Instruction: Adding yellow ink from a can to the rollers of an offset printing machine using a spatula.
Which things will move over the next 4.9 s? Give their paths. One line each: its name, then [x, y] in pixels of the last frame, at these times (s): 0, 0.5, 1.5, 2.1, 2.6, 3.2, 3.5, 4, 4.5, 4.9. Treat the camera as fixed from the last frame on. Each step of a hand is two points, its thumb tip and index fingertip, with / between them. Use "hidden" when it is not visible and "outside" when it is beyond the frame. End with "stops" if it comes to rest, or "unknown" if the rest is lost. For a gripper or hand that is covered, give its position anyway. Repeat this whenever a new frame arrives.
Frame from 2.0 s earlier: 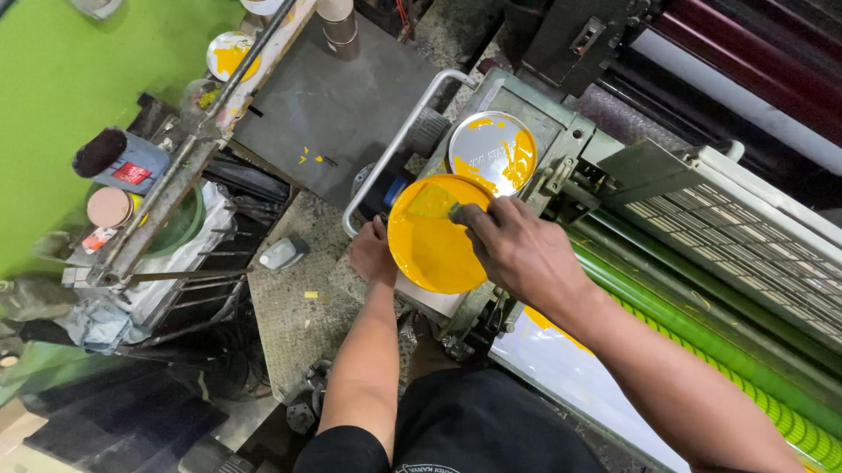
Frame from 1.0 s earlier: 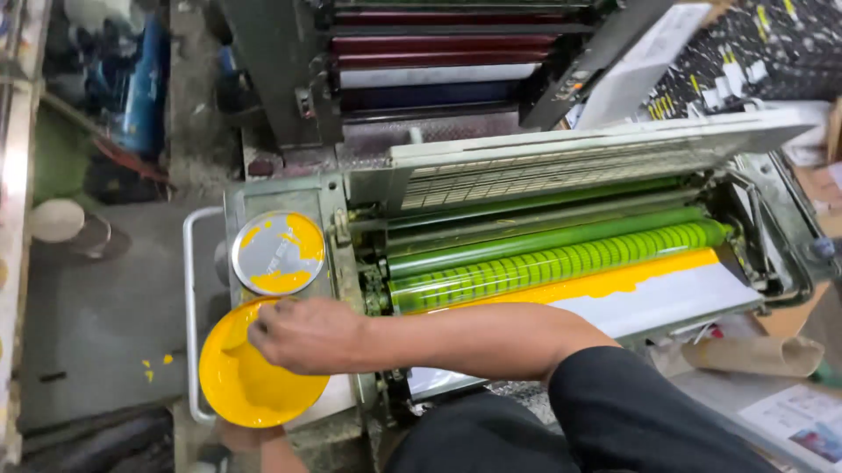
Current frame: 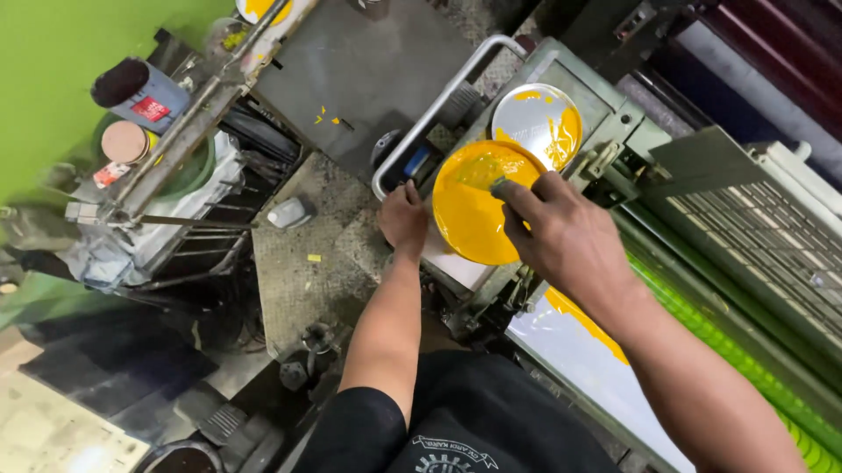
ink spatula with dark green handle: [497, 185] [488, 198] [481, 248] [500, 214] [509, 186] [487, 173] [490, 170] [494, 166] [499, 162] [522, 162]
right hand: [509, 216]/[503, 187] [497, 233]/[488, 203] [505, 295]/[488, 256] [533, 236]/[509, 208] [541, 198]/[517, 181] [500, 174]/[491, 161] [489, 175]/[487, 163] [486, 173]/[486, 160] [506, 171]/[507, 158] [531, 175]/[529, 158]

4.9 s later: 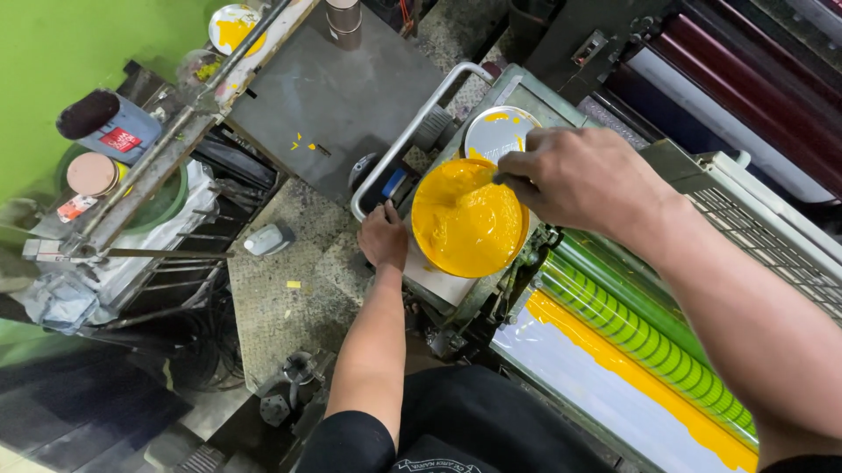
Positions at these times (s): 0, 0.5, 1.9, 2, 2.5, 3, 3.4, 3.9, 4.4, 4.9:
ink spatula with dark green handle: [495, 177] [514, 178] [473, 212] [469, 222] [467, 250] [499, 259] [496, 221] [521, 231] [500, 218] [523, 209]
right hand: [504, 189]/[501, 174] [526, 184]/[533, 179] [492, 233]/[481, 209] [495, 244]/[477, 222] [505, 303]/[463, 254] [541, 292]/[512, 265] [529, 245]/[504, 213] [556, 258]/[521, 227] [522, 249]/[518, 225] [548, 226]/[537, 204]

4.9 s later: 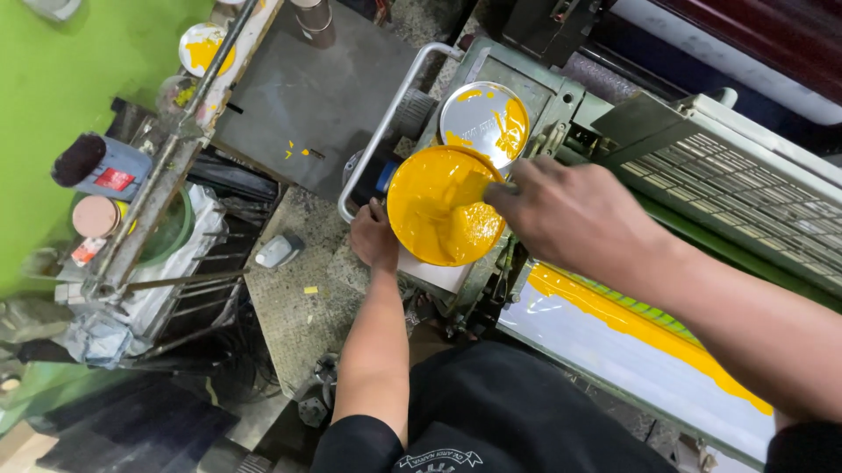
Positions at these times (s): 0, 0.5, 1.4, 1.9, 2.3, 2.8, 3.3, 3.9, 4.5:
ink spatula with dark green handle: [488, 192] [509, 204] [503, 171] [522, 206] [512, 189] [518, 224] [524, 221] [522, 218] [499, 237]
right hand: [515, 206]/[501, 185] [541, 223]/[522, 202] [519, 200]/[508, 173] [534, 227]/[535, 202] [530, 202]/[540, 182] [538, 256]/[539, 225] [537, 241]/[544, 218] [528, 237]/[547, 231] [513, 274]/[511, 242]

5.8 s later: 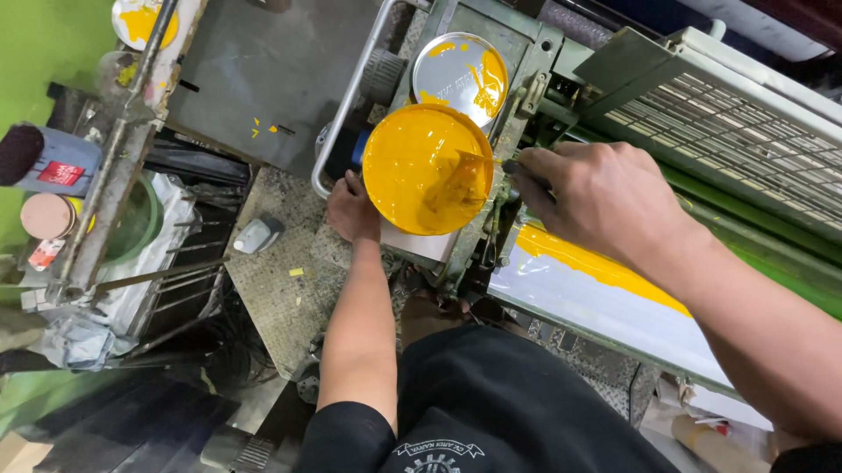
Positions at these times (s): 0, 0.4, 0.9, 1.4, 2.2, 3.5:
ink spatula with dark green handle: [500, 164] [507, 198] [485, 221] [448, 225] [482, 198] [478, 196]
right hand: [516, 181]/[532, 172] [527, 202]/[526, 191] [515, 219]/[506, 219] [491, 221]/[482, 246] [497, 231]/[501, 206] [506, 198]/[521, 174]

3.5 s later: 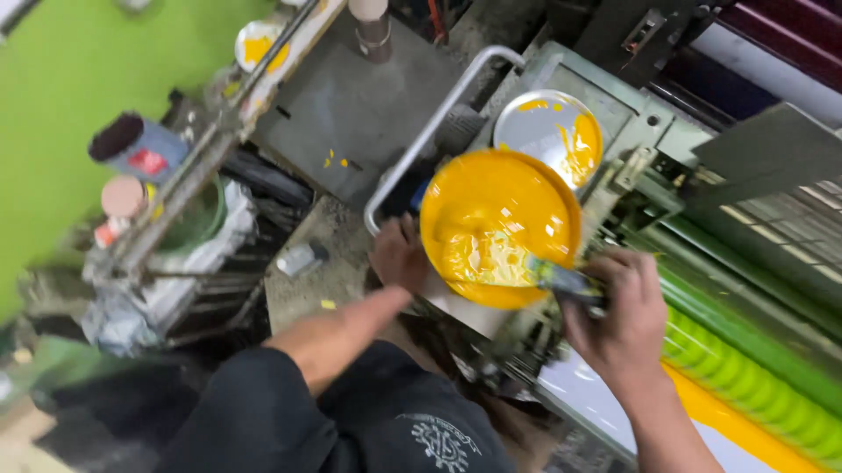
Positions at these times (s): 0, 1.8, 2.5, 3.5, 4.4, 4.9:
ink spatula with dark green handle: [537, 272] hidden [310, 30] [320, 21] [329, 49] [334, 32]
left hand: [410, 217]/[406, 231] [268, 171]/[248, 174] [258, 172]/[247, 181] stops

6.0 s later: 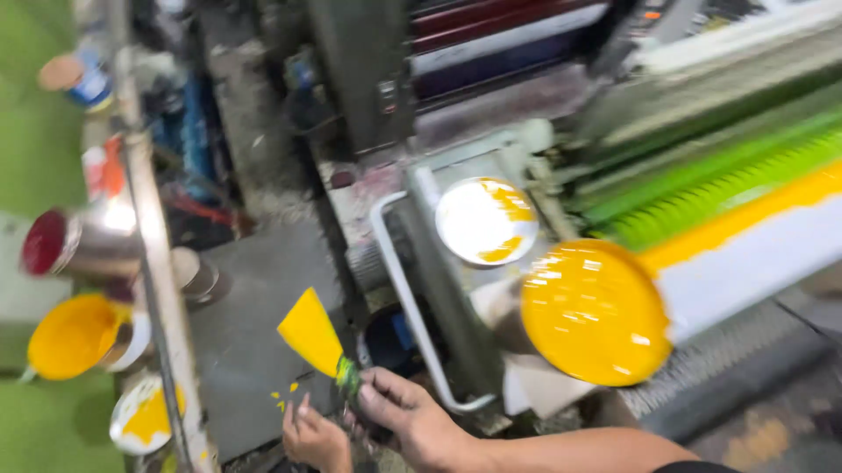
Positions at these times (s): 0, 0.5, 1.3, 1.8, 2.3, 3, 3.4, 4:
ink spatula with dark green handle: [342, 371] [753, 253] [764, 285] [735, 330] [812, 300] [732, 313] [775, 267] [707, 290]
left hand: [303, 402]/[303, 399] [581, 345]/[543, 295] [642, 357]/[586, 291] [652, 356]/[581, 277] [610, 361]/[549, 296] [493, 320]/[451, 298] [473, 318]/[440, 293] [468, 316]/[437, 292]
right hand: [374, 375]/[358, 380] [791, 288]/[802, 249] [820, 286]/[813, 255] [779, 341]/[767, 329] outside [780, 336]/[753, 350] [804, 299]/[836, 284] [752, 296]/[730, 346]

